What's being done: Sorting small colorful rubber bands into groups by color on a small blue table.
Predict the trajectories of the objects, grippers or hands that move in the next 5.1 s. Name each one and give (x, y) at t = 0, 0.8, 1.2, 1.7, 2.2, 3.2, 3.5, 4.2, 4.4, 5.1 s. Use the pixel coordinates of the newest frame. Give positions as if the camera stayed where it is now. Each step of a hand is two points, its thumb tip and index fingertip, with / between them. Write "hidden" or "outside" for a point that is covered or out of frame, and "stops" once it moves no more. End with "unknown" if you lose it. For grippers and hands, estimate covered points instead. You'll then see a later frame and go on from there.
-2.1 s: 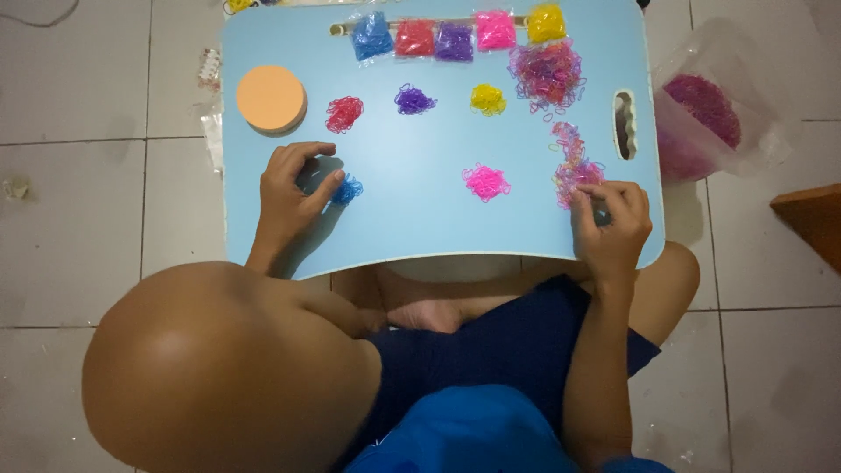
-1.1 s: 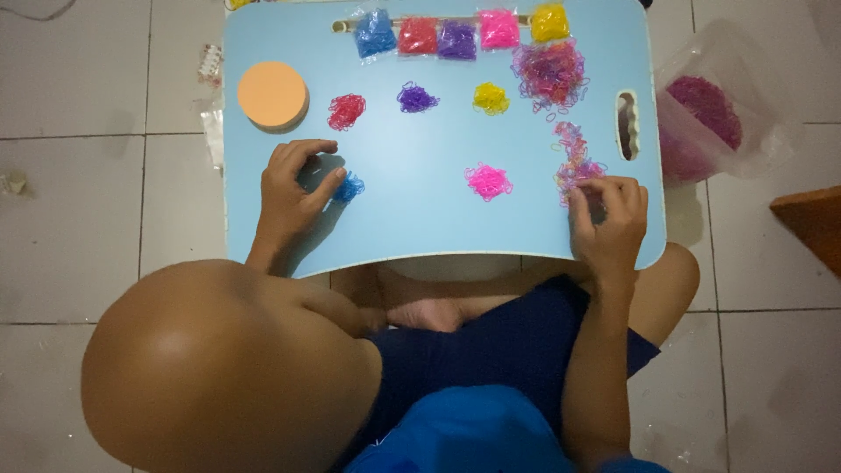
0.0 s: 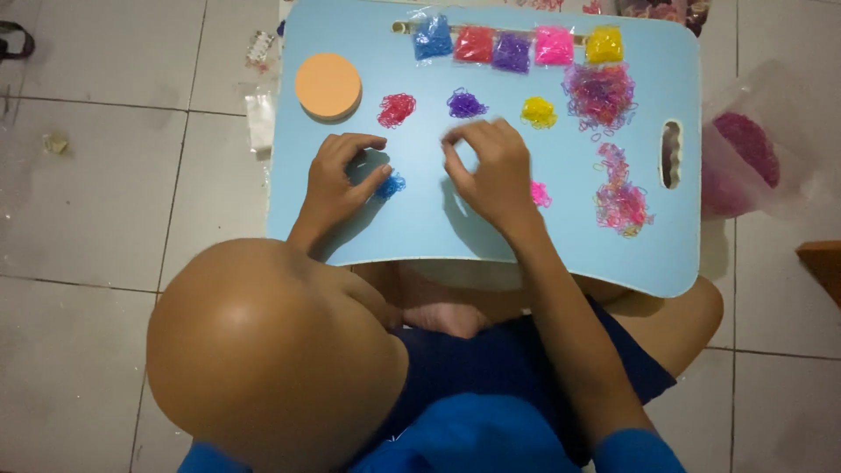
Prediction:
left hand: (390, 167)/(383, 141) (386, 171)/(381, 147) (389, 169)/(383, 150) (388, 169)/(383, 148) (388, 167)/(382, 148) (394, 191)/(394, 161) (395, 182)/(392, 163) (402, 175)/(398, 163) (408, 143)/(398, 155) (411, 135)/(395, 148)
right hand: (446, 143)/(446, 142) (377, 118)/(373, 109) (378, 117)/(378, 110) (381, 115)/(379, 105) (381, 114)/(375, 106) (627, 187)/(629, 177) (611, 164)/(612, 160) (576, 121)/(576, 116) (578, 117)/(581, 115) (574, 97)/(577, 93)

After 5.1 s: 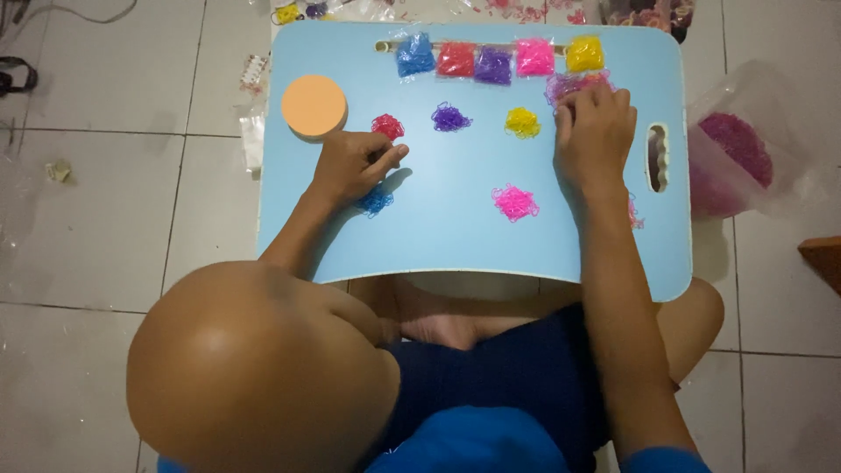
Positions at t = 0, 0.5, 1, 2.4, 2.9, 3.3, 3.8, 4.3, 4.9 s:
yellow rubber band: hidden (562, 106) (499, 126) hidden hidden hidden hidden hidden hidden
yellow rubber band: hidden hidden hidden hidden hidden hidden (585, 174) (537, 123) hidden
right hand: (563, 106)/(566, 101) (570, 106)/(565, 105) (503, 131)/(501, 123) (540, 115)/(530, 94) (587, 134)/(585, 119) (614, 133)/(607, 114) (592, 177)/(593, 173) (543, 130)/(546, 124) (495, 136)/(494, 117)

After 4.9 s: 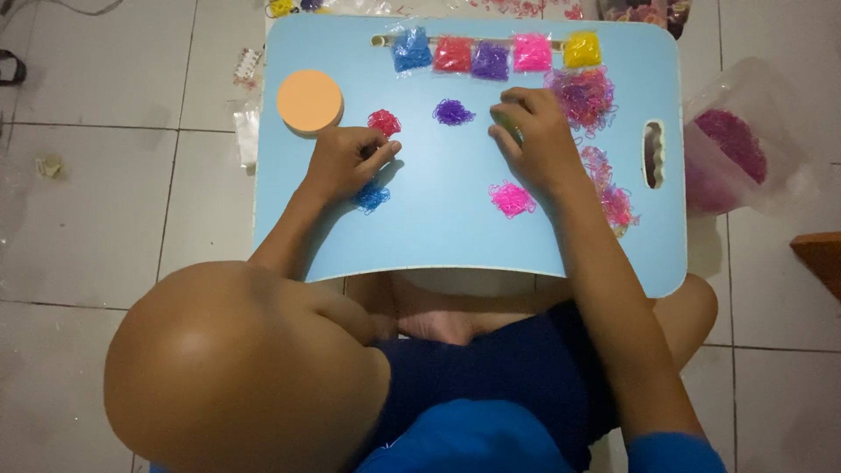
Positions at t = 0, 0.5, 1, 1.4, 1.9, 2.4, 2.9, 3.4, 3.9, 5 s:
pink rubber band: hidden hidden hidden hidden hidden hidden hidden hidden (583, 161) (526, 185)
right hand: (494, 132)/(493, 112) (532, 141)/(528, 97) (509, 129)/(502, 114) (510, 121)/(505, 100) (625, 124)/(616, 118) (600, 169)/(598, 170) (589, 157)/(590, 160) (597, 159)/(588, 162) (589, 159)/(581, 159) (526, 178)/(527, 179)

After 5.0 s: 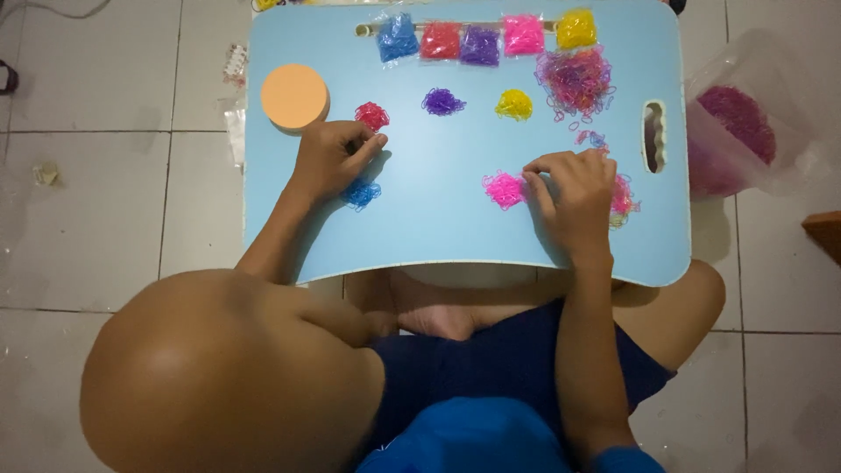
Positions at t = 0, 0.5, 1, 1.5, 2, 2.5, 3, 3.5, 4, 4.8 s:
blue rubber band: (595, 139) (595, 139) (595, 139) (595, 139) (595, 139) (595, 139) (596, 138) (600, 133) (602, 122) (361, 218)
left hand: (380, 135)/(375, 146) (380, 135)/(376, 144) (378, 134)/(375, 144) (378, 134)/(374, 145) (380, 134)/(376, 143) (380, 140)/(373, 144) (380, 140)/(373, 145) (380, 140)/(375, 145) (378, 141)/(374, 143) (364, 126)/(385, 141)
right hand: (523, 168)/(525, 169) (517, 173)/(519, 174) (466, 196)/(488, 166) (487, 187)/(490, 184) (613, 144)/(615, 140) (623, 121)/(633, 110) (607, 139)/(609, 129) (613, 136)/(610, 127) (610, 132)/(608, 119) (412, 172)/(406, 170)

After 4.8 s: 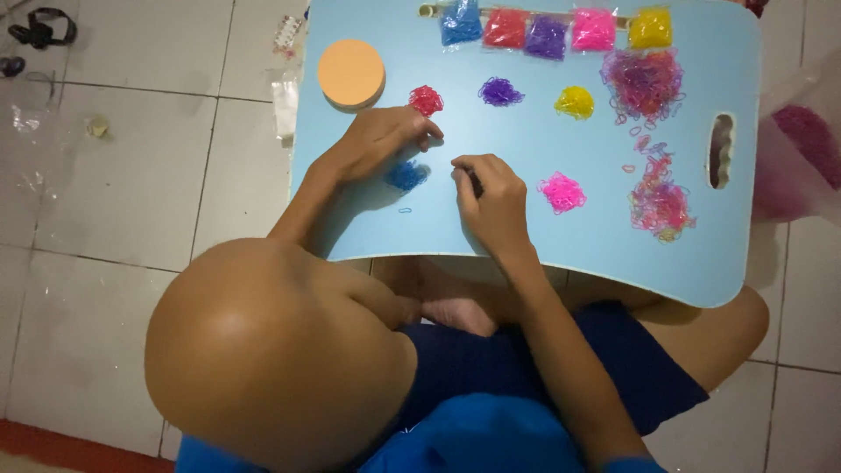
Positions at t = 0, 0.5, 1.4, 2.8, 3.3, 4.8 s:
red rubber band: hidden hidden hidden hidden (652, 148) (408, 103)
left hand: (421, 118)/(437, 135) (427, 195)/(426, 156) (422, 188)/(428, 185) (445, 132)/(440, 145) (446, 136)/(441, 146) (407, 101)/(404, 98)
right hand: (462, 169)/(455, 166) (456, 172)/(451, 171) (450, 177)/(449, 174) (653, 162)/(654, 158) (659, 149)/(654, 155) (447, 173)/(451, 159)

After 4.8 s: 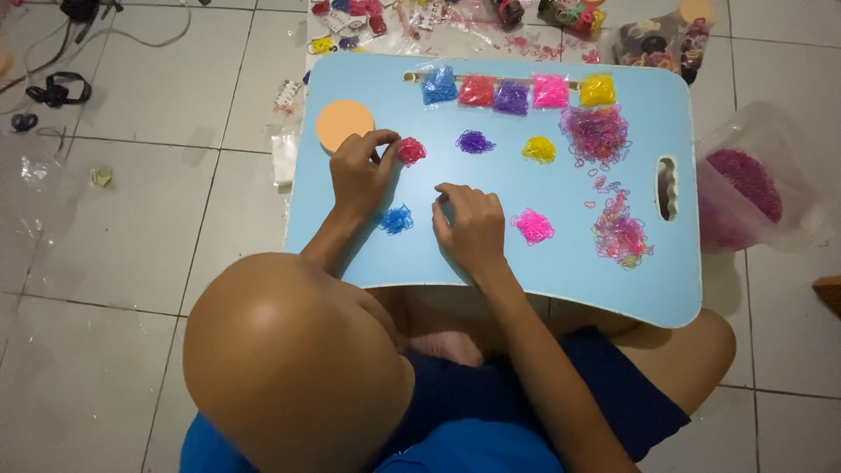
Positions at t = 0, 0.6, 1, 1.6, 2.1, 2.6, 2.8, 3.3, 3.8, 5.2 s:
left hand: (398, 139)/(395, 137) (402, 145)/(401, 139) (399, 143)/(398, 137) (420, 159)/(416, 124) (423, 155)/(416, 126) (422, 153)/(427, 145) (421, 154)/(426, 140) (419, 158)/(423, 136) (420, 149)/(420, 130) (416, 153)/(415, 134)
right hand: (436, 201)/(438, 189) (435, 204)/(437, 192) (434, 202)/(437, 192) (433, 203)/(436, 193) (435, 203)/(435, 193) (433, 205)/(434, 194) (436, 206)/(435, 195) (652, 193)/(654, 180) (660, 214)/(648, 208) (630, 230)/(633, 225)

